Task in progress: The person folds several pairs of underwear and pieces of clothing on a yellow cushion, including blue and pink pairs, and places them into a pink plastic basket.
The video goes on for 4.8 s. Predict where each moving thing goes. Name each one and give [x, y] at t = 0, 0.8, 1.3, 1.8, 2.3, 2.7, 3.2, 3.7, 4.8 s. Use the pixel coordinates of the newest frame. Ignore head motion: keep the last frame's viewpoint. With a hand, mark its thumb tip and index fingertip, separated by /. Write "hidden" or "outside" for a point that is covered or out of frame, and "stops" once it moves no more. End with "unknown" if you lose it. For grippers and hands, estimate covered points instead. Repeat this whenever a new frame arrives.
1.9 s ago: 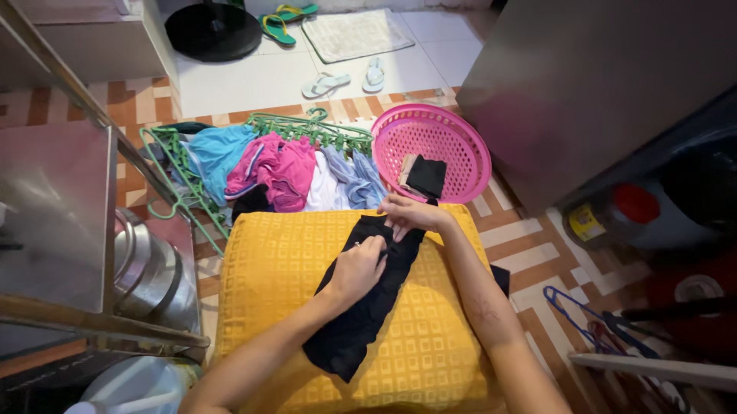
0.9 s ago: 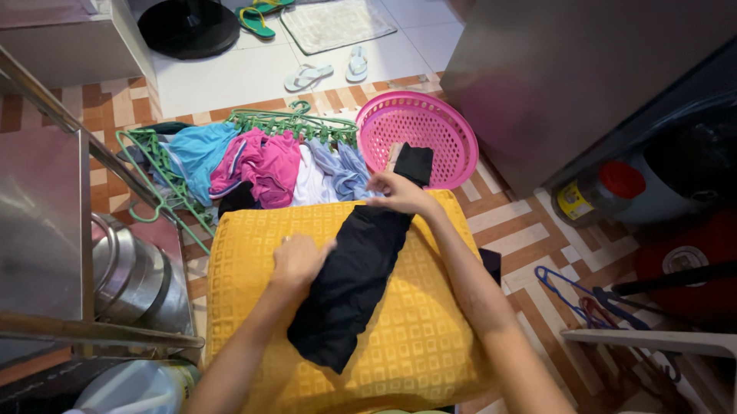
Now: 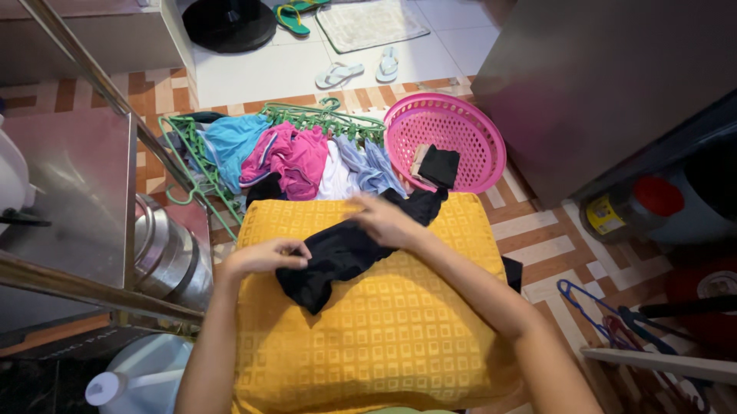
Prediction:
black underwear: [346, 250] [370, 225] [373, 230] [382, 238] [390, 225] [389, 221] [390, 218] [371, 245] [372, 232]
left hand: [303, 260]/[309, 258] [317, 241]/[330, 223] [370, 212]/[375, 209] [362, 221]/[368, 210] [398, 247]/[391, 217] [376, 251]/[385, 223] [401, 270]/[397, 233] [360, 285]/[365, 273] [378, 263]/[377, 252]
right hand: [363, 227]/[347, 215] [343, 258]/[334, 240] [389, 231]/[407, 206] [390, 229]/[384, 203] [415, 195]/[430, 200] [420, 194]/[427, 191] [408, 174]/[410, 169] [347, 246]/[342, 238] [379, 213]/[365, 208]

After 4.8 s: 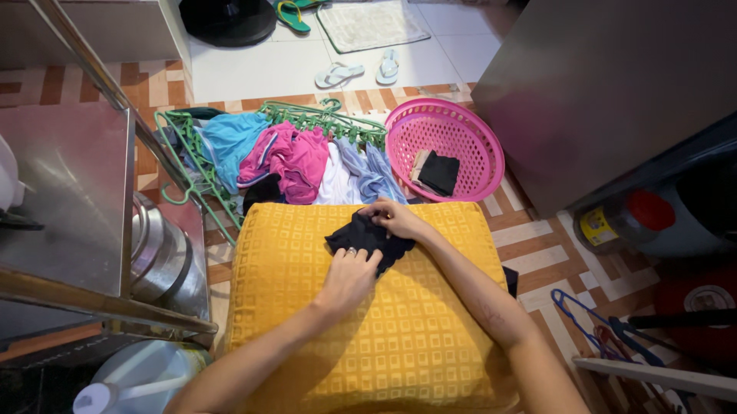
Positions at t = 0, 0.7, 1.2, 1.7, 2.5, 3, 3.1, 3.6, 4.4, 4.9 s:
black underwear: [368, 238] [377, 225] [394, 246] [390, 247] [401, 161] [417, 116] [419, 113] [408, 121] [408, 139] [408, 139]
left hand: [374, 270]/[374, 259] [361, 220]/[360, 199] [367, 215]/[364, 218] [364, 228]/[361, 226] [386, 145]/[391, 148] [397, 122]/[392, 112] [401, 116]/[394, 100] [401, 138]/[404, 127] [343, 151]/[347, 148] [354, 166]/[346, 163]
right hand: [375, 218]/[361, 213] [398, 222]/[396, 208] [400, 217]/[405, 201] [385, 295]/[365, 268] [413, 144]/[407, 140] [426, 122]/[418, 121] [427, 121]/[418, 118] [395, 119]/[391, 127] [407, 169]/[415, 157] [373, 111]/[390, 108]

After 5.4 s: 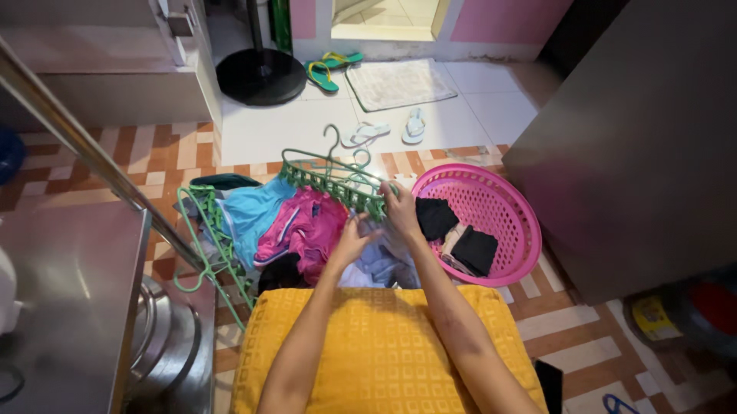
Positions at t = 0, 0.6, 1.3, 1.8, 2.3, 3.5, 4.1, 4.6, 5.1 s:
green clip hanger: [332, 176] [307, 113] [322, 193] [338, 192] [348, 188] [348, 198] [350, 192] [363, 199] [351, 198]
turquoise blue underwear: [253, 215] [186, 140] [231, 213] [235, 206] [240, 206] [246, 205] [247, 208] [246, 208] [258, 245]
pink underwear: [282, 230] [237, 158] [267, 239] [269, 231] [274, 229] [276, 229] [278, 235] [277, 232] [301, 234]
pink underwear: [319, 233] [271, 202] [303, 250] [301, 249] [300, 249] [303, 255] [299, 259] [299, 257] [347, 232]
lavender blue underwear: [389, 259] [361, 271] [368, 266] [377, 270] [345, 283] [329, 328] stops
lavender blue underwear: [366, 247] [306, 237] [318, 270] [319, 270] hidden [352, 238] [355, 249] [363, 254] hidden
left hand: [381, 232]/[368, 212] [391, 235]/[386, 224] [383, 258]/[379, 252] [380, 231]/[373, 219] [355, 255]/[338, 242] [363, 237]/[356, 236] [352, 225]/[356, 224] [365, 247]/[358, 240] [357, 224]/[329, 203]
right hand: [384, 186]/[381, 197] [410, 181]/[399, 189] [386, 210]/[386, 200] [367, 216]/[374, 212] [397, 201]/[395, 203] [359, 215]/[367, 211] [373, 212]/[368, 213] [375, 209]/[371, 210] [400, 207]/[384, 196]

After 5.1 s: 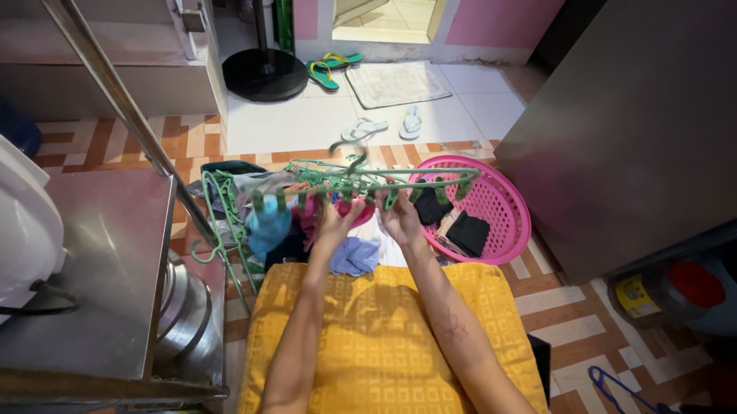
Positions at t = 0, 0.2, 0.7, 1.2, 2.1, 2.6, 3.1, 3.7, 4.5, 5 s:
green clip hanger: [357, 184] [346, 189] [361, 196] [370, 206] [370, 205] [367, 203] [399, 169] [366, 198] [381, 200] [387, 205]
turquoise blue underwear: [268, 227] [275, 229] [269, 229] [272, 223] [276, 220] [281, 204] [317, 171] [295, 213] [309, 218] [302, 233]
pink underwear: [309, 219] [309, 215] [313, 218] [318, 214] [321, 214] [319, 205] [353, 188] [349, 222] [371, 259] [376, 272]
pink underwear: [355, 213] [355, 226] [356, 236] [356, 239] [349, 239] [352, 235] [339, 242] [351, 265] [351, 265] hidden
left hand: [365, 203]/[338, 184] [363, 207]/[362, 206] [373, 227]/[365, 218] [371, 237]/[361, 214] [357, 219]/[357, 217] [358, 220]/[355, 213] [344, 224]/[327, 210] [346, 209]/[342, 196] [360, 235]/[362, 229] [354, 222]/[356, 217]
right hand: [405, 189]/[390, 179] [399, 187]/[380, 179] [370, 225]/[377, 210] [376, 230]/[374, 221] [378, 207]/[394, 213] [367, 211]/[371, 198] [400, 191]/[398, 182] [386, 208]/[390, 197] [375, 218]/[373, 208] [372, 226]/[375, 219]

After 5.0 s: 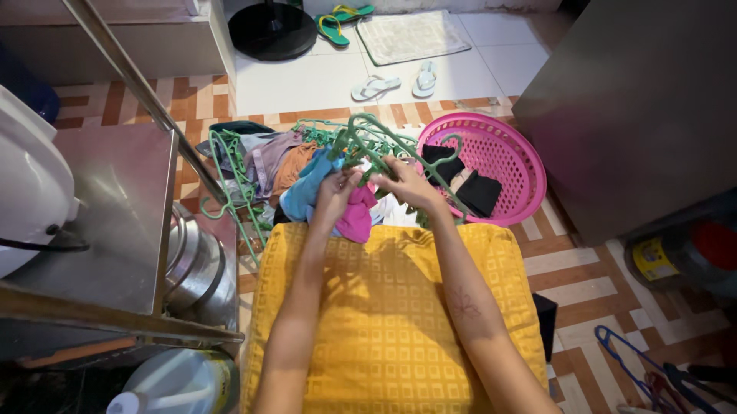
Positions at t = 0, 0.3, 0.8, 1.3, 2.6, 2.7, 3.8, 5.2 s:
green clip hanger: [391, 159] [416, 150] [399, 159] [408, 158] [438, 156] [404, 156] [453, 136] [219, 167]
turquoise blue underwear: [306, 187] [326, 176] [352, 171] [348, 175] [302, 187] [274, 190] [275, 202] [274, 198]
left hand: [358, 177]/[361, 172] [363, 192]/[359, 183] [368, 168]/[368, 160] [359, 171]/[357, 169] [356, 160]/[358, 164] [328, 161]/[335, 165] [372, 199]/[357, 178] [229, 207]/[219, 197]
right hand: [375, 179]/[379, 173] [402, 148]/[399, 149] [387, 162]/[384, 151] [388, 165]/[388, 160] [352, 207]/[353, 195] [377, 167]/[368, 159] [475, 180]/[476, 187] [283, 219]/[287, 212]

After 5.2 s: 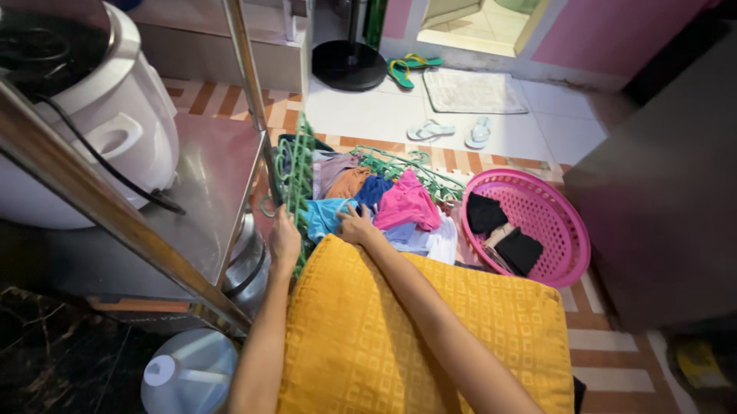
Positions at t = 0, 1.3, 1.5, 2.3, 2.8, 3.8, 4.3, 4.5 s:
green clip hanger: [297, 178] [331, 215] stops
turquoise blue underwear: [328, 216] [421, 214] [446, 240] [425, 251] [456, 249] [428, 315] [435, 290] [435, 291]
left hand: [290, 216]/[283, 205] [426, 178]/[407, 162] [413, 198]/[414, 174] [364, 182]/[367, 175] [355, 195]/[344, 194] [383, 245]/[374, 230] [378, 229]/[369, 222] [380, 225]/[366, 226]
right hand: [333, 237]/[338, 231] [443, 219]/[441, 209] [481, 235]/[475, 216] [498, 251]/[493, 245] [629, 256]/[605, 262] [500, 286]/[504, 275] [518, 255]/[515, 247] [508, 270]/[512, 260]

